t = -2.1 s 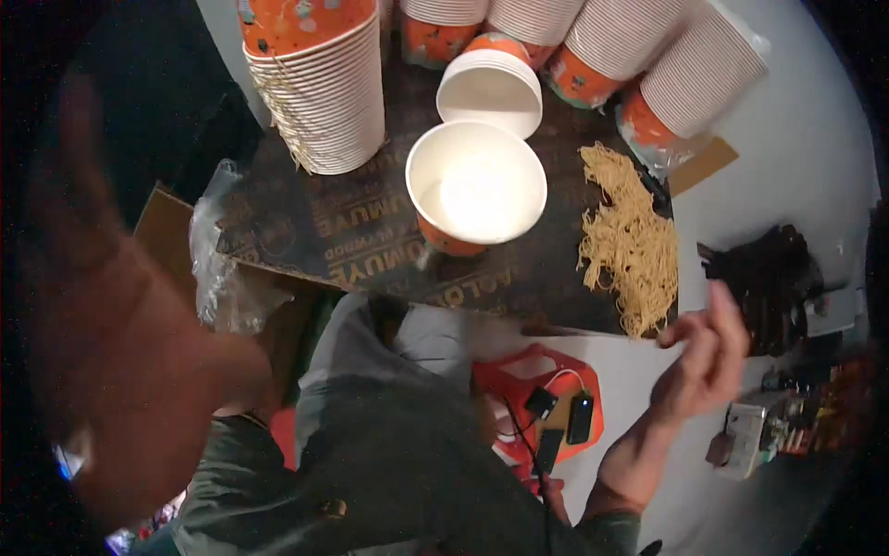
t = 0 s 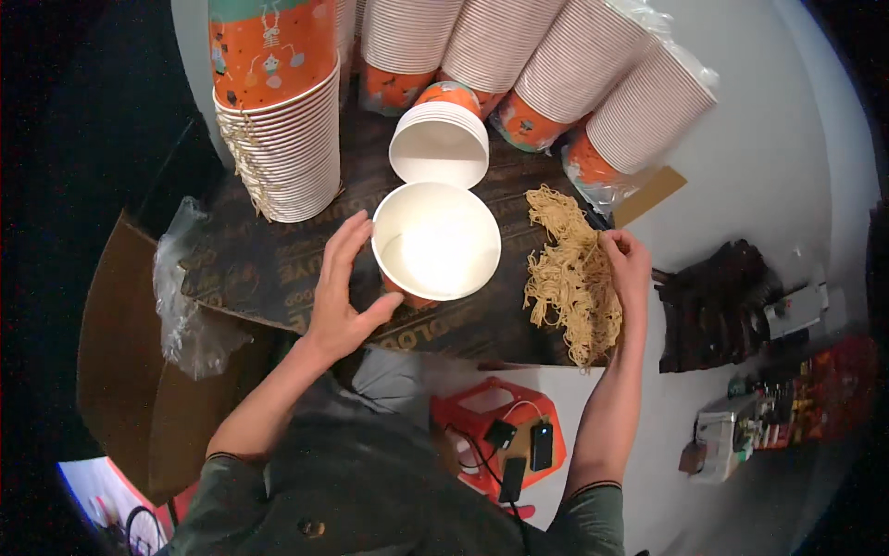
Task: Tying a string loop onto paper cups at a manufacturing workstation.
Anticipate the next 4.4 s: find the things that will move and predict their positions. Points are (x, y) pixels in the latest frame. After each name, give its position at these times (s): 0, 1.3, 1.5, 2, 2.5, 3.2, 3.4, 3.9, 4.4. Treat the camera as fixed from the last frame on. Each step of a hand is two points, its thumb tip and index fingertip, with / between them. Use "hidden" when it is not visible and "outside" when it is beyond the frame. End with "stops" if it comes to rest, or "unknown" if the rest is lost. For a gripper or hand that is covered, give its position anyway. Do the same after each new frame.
orange paper cup: (435, 245) (435, 245) (435, 245) (435, 245) (423, 232) (391, 241) (382, 238) (390, 222) (403, 217)
piece of tan string: hidden (492, 321) (489, 314) (517, 301) (475, 312) (499, 320) (446, 299) (430, 290) (428, 297)
left hand: (397, 296)/(370, 223) (469, 342)/(458, 345) (477, 345)/(467, 345) (501, 326)/(492, 297) (474, 284)/(479, 263) (362, 274)/(376, 232) (352, 274)/(366, 235) (404, 275)/(410, 256) (413, 275)/(416, 261)
right hand: (603, 239)/(603, 240) (497, 345)/(490, 300) (481, 357)/(477, 328) (523, 300)/(518, 301) (490, 283)/(488, 276) (422, 291)/(426, 281) (412, 287)/(418, 276) (437, 285)/(441, 274) (434, 284)/(433, 274)

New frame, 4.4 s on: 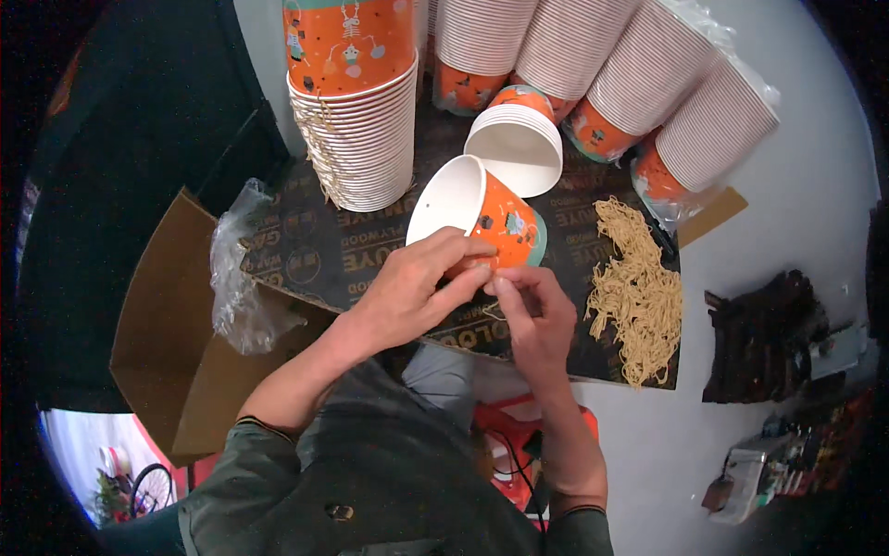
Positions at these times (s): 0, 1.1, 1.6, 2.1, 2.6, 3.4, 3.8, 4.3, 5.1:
orange paper cup: (478, 215) (466, 228) (458, 226) (452, 221) (453, 224) (440, 237) (438, 241) (438, 242) (449, 245)
piece of tan string: (493, 297) (487, 300) (489, 295) (501, 259) (493, 260) (498, 296) (501, 307) (501, 310) (526, 270)
left hand: (481, 274)/(485, 260) (473, 289)/(471, 278) (472, 286)/(468, 277) (455, 276)/(466, 220) (458, 279)/(470, 223) (478, 278)/(493, 250) (498, 276)/(494, 267) (505, 264)/(499, 256) (519, 247)/(509, 247)
right hand: (500, 285)/(500, 275) (491, 291)/(497, 273) (499, 285)/(503, 283) (513, 267)/(519, 261) (502, 270)/(511, 260) (506, 276)/(515, 267) (516, 276)/(522, 270) (519, 274)/(519, 268) (536, 275)/(536, 261)

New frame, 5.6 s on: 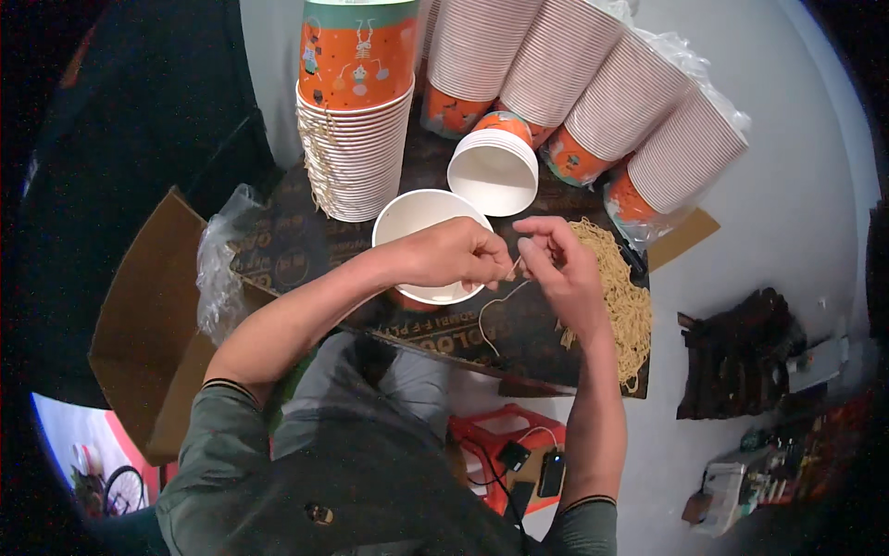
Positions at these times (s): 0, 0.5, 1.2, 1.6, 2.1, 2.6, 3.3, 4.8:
piece of tan string: (497, 300) (498, 300) (496, 300) (495, 300) (496, 299) (497, 301) (495, 300) (510, 288)
left hand: (498, 276)/(497, 282) (498, 265)/(498, 278) (494, 272)/(495, 271) (493, 270)/(493, 262) (494, 267)/(496, 259) (495, 270)/(494, 265) (495, 270)/(492, 271) (505, 290)/(506, 288)
right hand: (521, 247)/(517, 232) (519, 266)/(525, 256) (499, 284)/(509, 273) (497, 276)/(499, 274) (502, 275)/(499, 268) (503, 275)/(494, 273) (500, 274)/(490, 256) (510, 295)/(508, 297)

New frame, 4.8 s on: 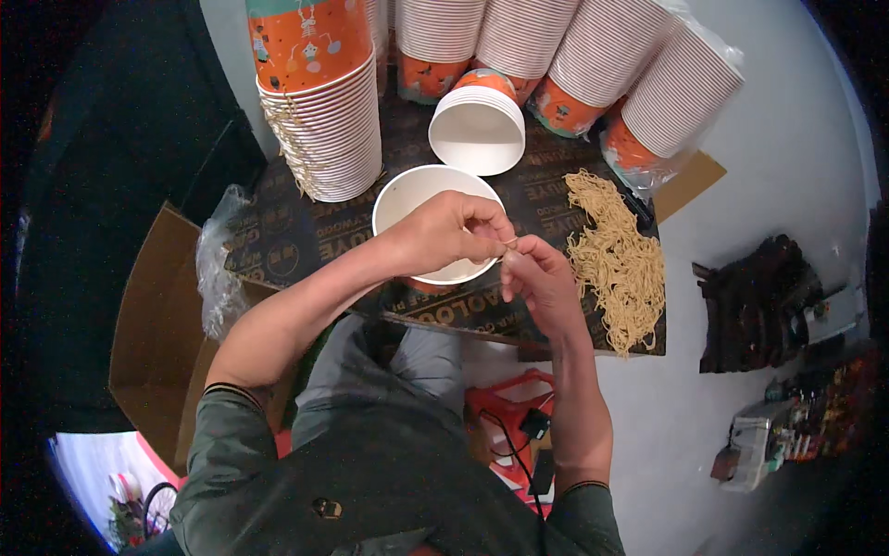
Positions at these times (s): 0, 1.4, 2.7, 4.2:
piece of tan string: (507, 247) (496, 249) (501, 250) (515, 227)
left hand: (500, 250)/(502, 248) (491, 232)/(491, 234) (483, 256)/(477, 257) (485, 257)/(487, 245)
right hand: (508, 255)/(507, 258) (511, 262)/(506, 265) (511, 256)/(501, 260) (531, 215)/(522, 221)

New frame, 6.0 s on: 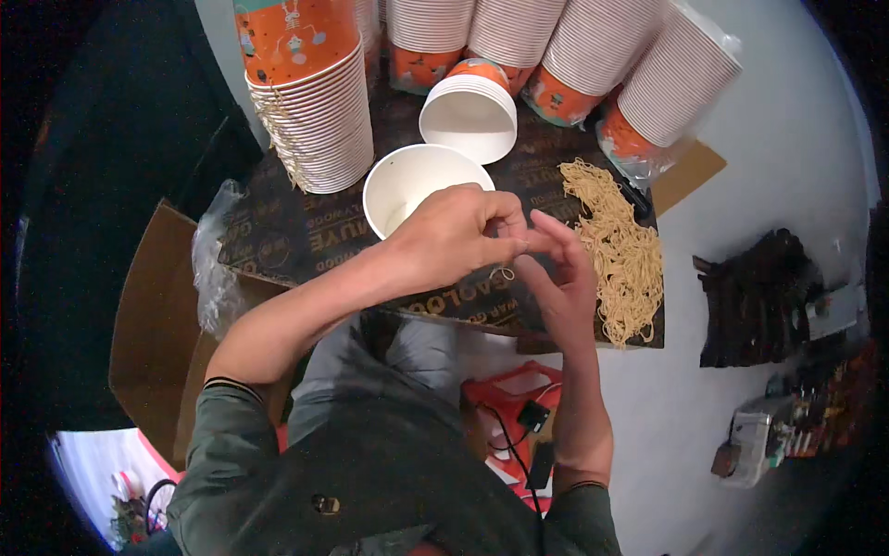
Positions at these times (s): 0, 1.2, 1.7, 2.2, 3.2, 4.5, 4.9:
orange paper cup: (425, 196) (425, 196) (434, 199) (442, 198) (433, 186) (440, 182) (440, 181)
piece of tan string: (504, 270) (508, 264) (509, 257) (502, 247) (482, 227) (475, 219) (476, 216)
left hand: (516, 249)/(504, 244) (503, 251)/(496, 245) (472, 249)/(468, 230) (448, 227)/(458, 204) (449, 208)/(462, 178) (458, 222)/(455, 213) (453, 220)/(463, 206)
right hand: (518, 262)/(535, 218) (531, 256)/(531, 255) (530, 248)/(527, 251) (492, 242)/(501, 235) (478, 227)/(491, 218) (482, 222)/(483, 219) (487, 218)/(487, 220)

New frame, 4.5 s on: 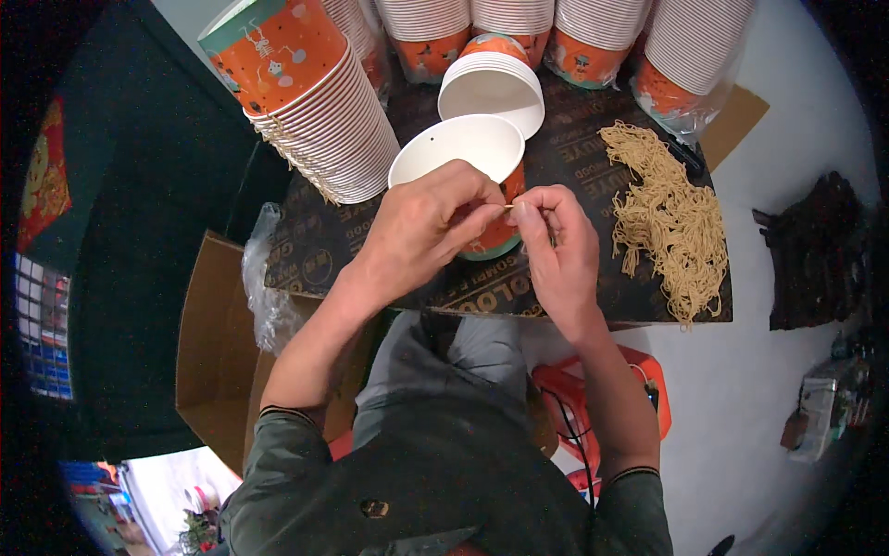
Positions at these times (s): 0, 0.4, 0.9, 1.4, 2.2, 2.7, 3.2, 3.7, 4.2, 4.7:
piece of tan string: (510, 207) (511, 204) (519, 193) (509, 184) (516, 216) (534, 216) (535, 208) (551, 211) (576, 218) (568, 229)
left hand: (490, 214)/(485, 204) (485, 212)/(492, 195) (476, 201)/(479, 175) (483, 198)/(488, 169) (501, 202)/(509, 191) (493, 179)/(488, 184) (523, 168)/(529, 158) (544, 190)/(543, 190) (560, 196)/(565, 200) (569, 191)/(570, 203)
right hand: (518, 209)/(520, 205) (522, 204)/(524, 205) (520, 197)/(531, 191) (518, 191)/(531, 184) (523, 201)/(533, 193) (543, 197)/(539, 180) (540, 184)/(538, 178) (553, 182)/(550, 165) (573, 165)/(566, 133) (594, 166)/(594, 155)

